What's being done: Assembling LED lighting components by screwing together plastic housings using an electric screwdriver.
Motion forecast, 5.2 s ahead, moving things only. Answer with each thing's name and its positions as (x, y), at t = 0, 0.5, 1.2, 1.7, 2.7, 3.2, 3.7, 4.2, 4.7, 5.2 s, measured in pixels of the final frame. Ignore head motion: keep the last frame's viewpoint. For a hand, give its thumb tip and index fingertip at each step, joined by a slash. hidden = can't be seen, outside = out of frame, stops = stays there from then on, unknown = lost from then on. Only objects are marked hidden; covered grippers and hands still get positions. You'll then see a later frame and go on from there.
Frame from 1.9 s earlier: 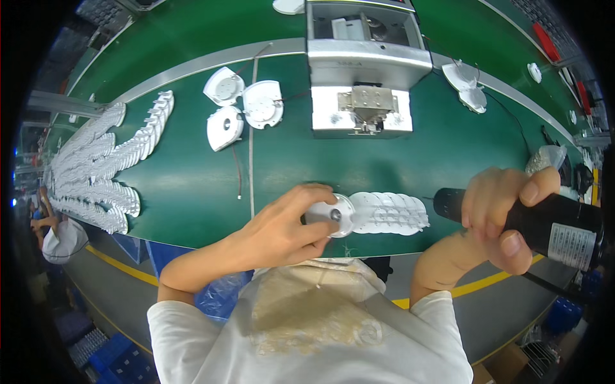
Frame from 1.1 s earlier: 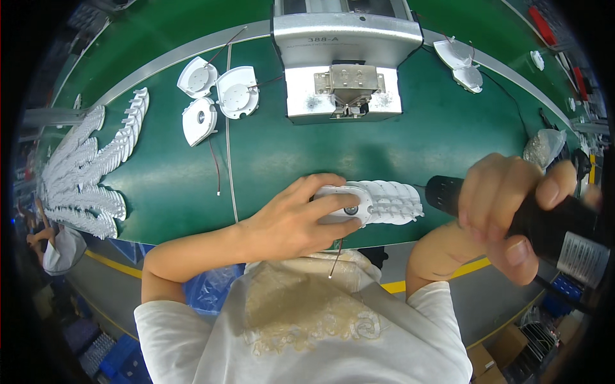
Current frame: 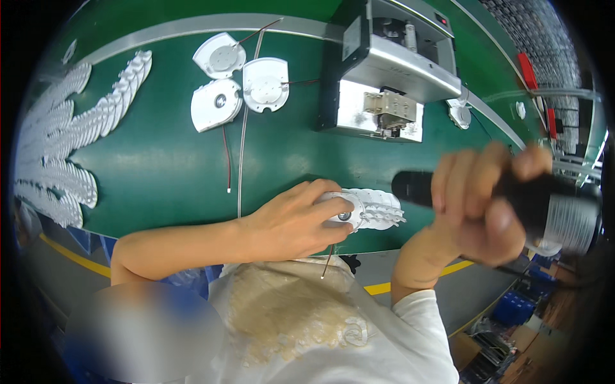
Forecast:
black electric screwdriver: (504, 202) (461, 243) (513, 129) (483, 238) (439, 289) (507, 225) (492, 220) (502, 224) (507, 235) (505, 240)
white LED housing with wire: (339, 211) (341, 209) (344, 209) (346, 209) (345, 209) (331, 222) outside outside outside hidden
white LED housing with wire: hidden (74, 55) (74, 55) (74, 55) (74, 55) (74, 55) (74, 55) outside (288, 211) (328, 208)
white plastic base plate: (357, 211) (359, 209) (360, 208) (362, 208) (360, 206) (348, 222) outside outside outside hidden
right hand: (498, 225)/(526, 159) (420, 252)/(458, 214) (520, 121)/(534, 63) (471, 269)/(519, 212) (397, 298)/(432, 276) (507, 249)/(531, 208) (473, 232)/(492, 195) (471, 240)/(501, 207) (476, 253)/(507, 213) (472, 255)/(506, 218)

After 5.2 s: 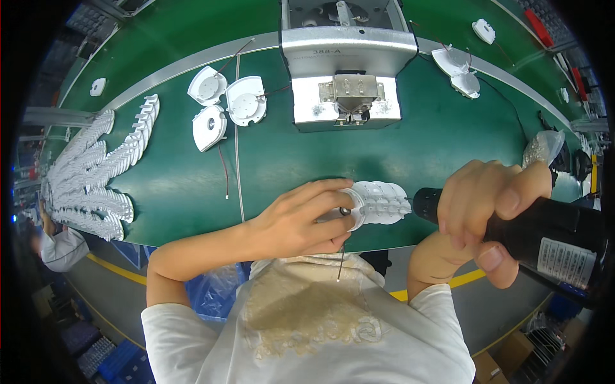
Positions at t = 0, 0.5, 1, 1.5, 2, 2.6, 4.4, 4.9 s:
black electric screwdriver: (514, 230) (509, 227) (496, 130) (437, 26) (441, 217) (401, 225) (450, 169) (414, 256)
right hand: (471, 253)/(510, 197) (476, 259)/(519, 204) (551, 159)/(544, 38) (431, 0)/outside (434, 263)/(477, 167) (371, 247)/(396, 193) (449, 200)/(481, 90) (380, 276)/(423, 234)

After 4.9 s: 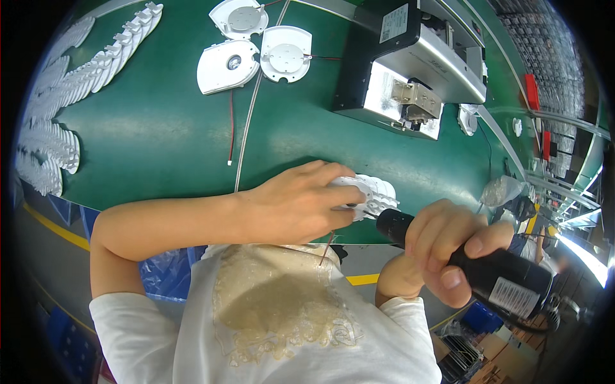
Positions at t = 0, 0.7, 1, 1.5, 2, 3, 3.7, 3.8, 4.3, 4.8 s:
black electric screwdriver: (471, 259) (503, 251) (505, 243) (495, 236) (507, 246) (509, 251) (510, 251) (510, 251) (525, 227) (541, 165)
white LED housing with wire: (349, 198) (345, 208) outside outside outside hidden hidden hidden hidden hidden
white LED housing with wire: hidden hidden hidden outside (289, 25) (363, 196) (362, 196) (365, 196) (352, 195) (353, 196)
white plastic base plate: (364, 197) (361, 208) outside outside outside hidden hidden hidden hidden hidden
left hand: (329, 225)/(343, 214) (327, 240)/(353, 223) outside outside (282, 62)/outside (340, 219)/(361, 212) (341, 219)/(363, 212) (343, 220)/(365, 213) (333, 218)/(343, 215) (334, 217)/(345, 210)
right hand: (436, 274)/(480, 245) (509, 287)/(531, 248) (477, 262)/(507, 227) (474, 248)/(497, 221) (486, 257)/(513, 227) (485, 274)/(514, 243) (485, 274)/(516, 244) (486, 272)/(517, 241) (519, 261)/(554, 215) (559, 176)/(578, 120)

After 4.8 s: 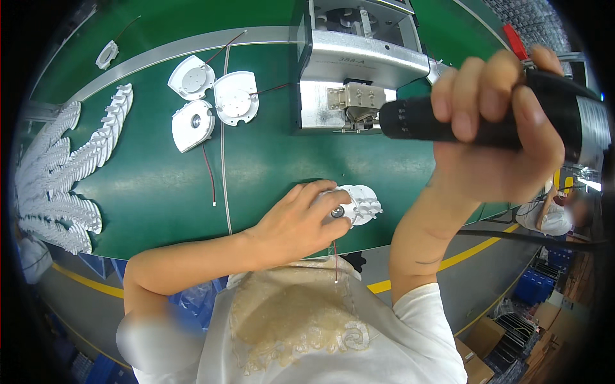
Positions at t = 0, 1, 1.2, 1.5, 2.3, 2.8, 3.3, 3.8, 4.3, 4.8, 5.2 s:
black electric screwdriver: (500, 118) (464, 216) (457, 218) (444, 235) (467, 76) (452, 242) (434, 270) (497, 211) (490, 214) (493, 215) (497, 224)
white LED housing with wire: (335, 208) (336, 208) (337, 208) (336, 209) (338, 208) (340, 208) (343, 209) (257, 149) outside outside hidden
white LED housing with wire: (107, 54) (107, 54) (107, 54) (107, 54) (107, 54) (107, 54) (107, 54) (107, 54) (231, 6) (264, 239) (275, 221)
white plastic base plate: (352, 206) (356, 205) (355, 206) (356, 205) (357, 205) (358, 204) (359, 206) (277, 147) outside outside hidden
left hand: (329, 230)/(337, 222) (331, 238)/(345, 221) (332, 238)/(346, 222) (333, 236)/(347, 222) (334, 236)/(344, 222) (334, 234)/(345, 221) (335, 237)/(347, 226) (258, 176)/(262, 140) (242, 23)/outside (282, 229)/(257, 190) (257, 238)/(268, 215)
right hand: (530, 122)/(526, 36) (440, 248)/(480, 186) (422, 231)/(457, 181) (394, 244)/(428, 203) (465, 63)/(448, 11) (431, 267)/(471, 220) (395, 291)/(432, 259) (485, 233)/(511, 194) (461, 234)/(485, 193) (462, 234)/(484, 193) (469, 244)/(493, 203)

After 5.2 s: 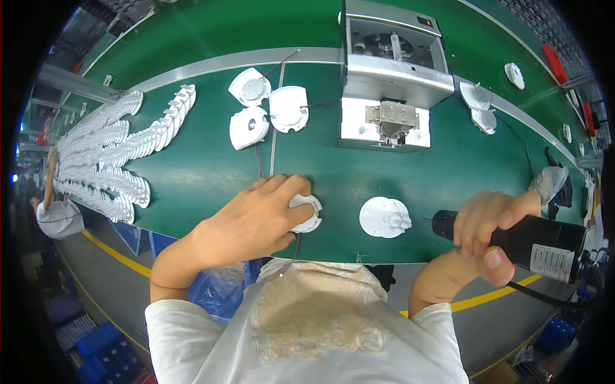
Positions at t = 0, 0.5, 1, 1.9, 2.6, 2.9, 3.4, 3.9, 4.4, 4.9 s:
black electric screwdriver: (511, 240) (511, 232) (508, 216) (498, 109) (449, 196) (453, 211) (430, 218) (499, 116) (461, 151) (424, 240)
white LED housing with wire: (303, 213) (374, 218) (376, 218) (378, 218) (381, 219) stops
white plastic base plate: (377, 217) (377, 217) (392, 219) (394, 219) (395, 217) (395, 218) (392, 215) (392, 216) (395, 218) (389, 216)
left hand: (290, 236)/(303, 215) (360, 239)/(372, 234) (360, 246)/(380, 235) (368, 240)/(375, 236) (369, 242)/(380, 235) (372, 244)/(382, 236) (371, 239)/(379, 233) (371, 242)/(381, 234) (380, 247)/(380, 238) (375, 246)/(382, 236)
right hand: (481, 260)/(509, 218) (472, 267)/(506, 223) (478, 268)/(510, 224) (513, 105)/(494, 22) (474, 246)/(512, 189) (459, 245)/(487, 203) (428, 259)/(458, 226) (521, 110)/(515, 36) (488, 184)/(502, 114) (440, 273)/(478, 236)

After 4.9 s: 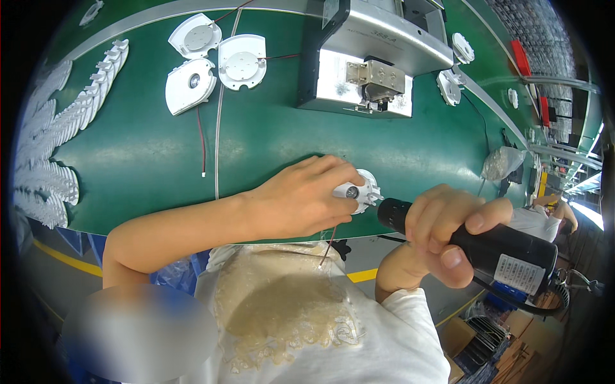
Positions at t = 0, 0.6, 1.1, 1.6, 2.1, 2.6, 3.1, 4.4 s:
black electric screwdriver: (473, 240) (465, 274) (530, 205) (515, 118) stops
white LED housing with wire: (350, 191) (352, 189) (278, 129) outside outside stops
white LED housing with wire: (91, 12) (91, 12) (91, 12) (91, 12) (91, 12) (91, 12) outside (191, 42)
white LED housing with lens and wire: (190, 85) (190, 85) (190, 85) (190, 85) (197, 80) (223, 69) (225, 63) (225, 63)
white LED housing with wire: (450, 90) (450, 90) (450, 90) (455, 100) (459, 109) (464, 119) hidden (477, 154)
white plastic base plate: (365, 190) (367, 193) hidden outside outside outside hidden hidden
left hand: (342, 220)/(350, 209) (338, 218)/(345, 207) (277, 165)/(302, 99) outside (235, 92)/(239, 43) (260, 33)/(256, 4) outside (114, 5)/(101, 0)
right hand: (440, 256)/(481, 221) (434, 269)/(474, 236) (465, 196)/(490, 145) (505, 185)/(511, 172) (430, 70)/(443, 59) (450, 117)/(469, 104) (442, 99)/(463, 91) (469, 308)/(452, 281)

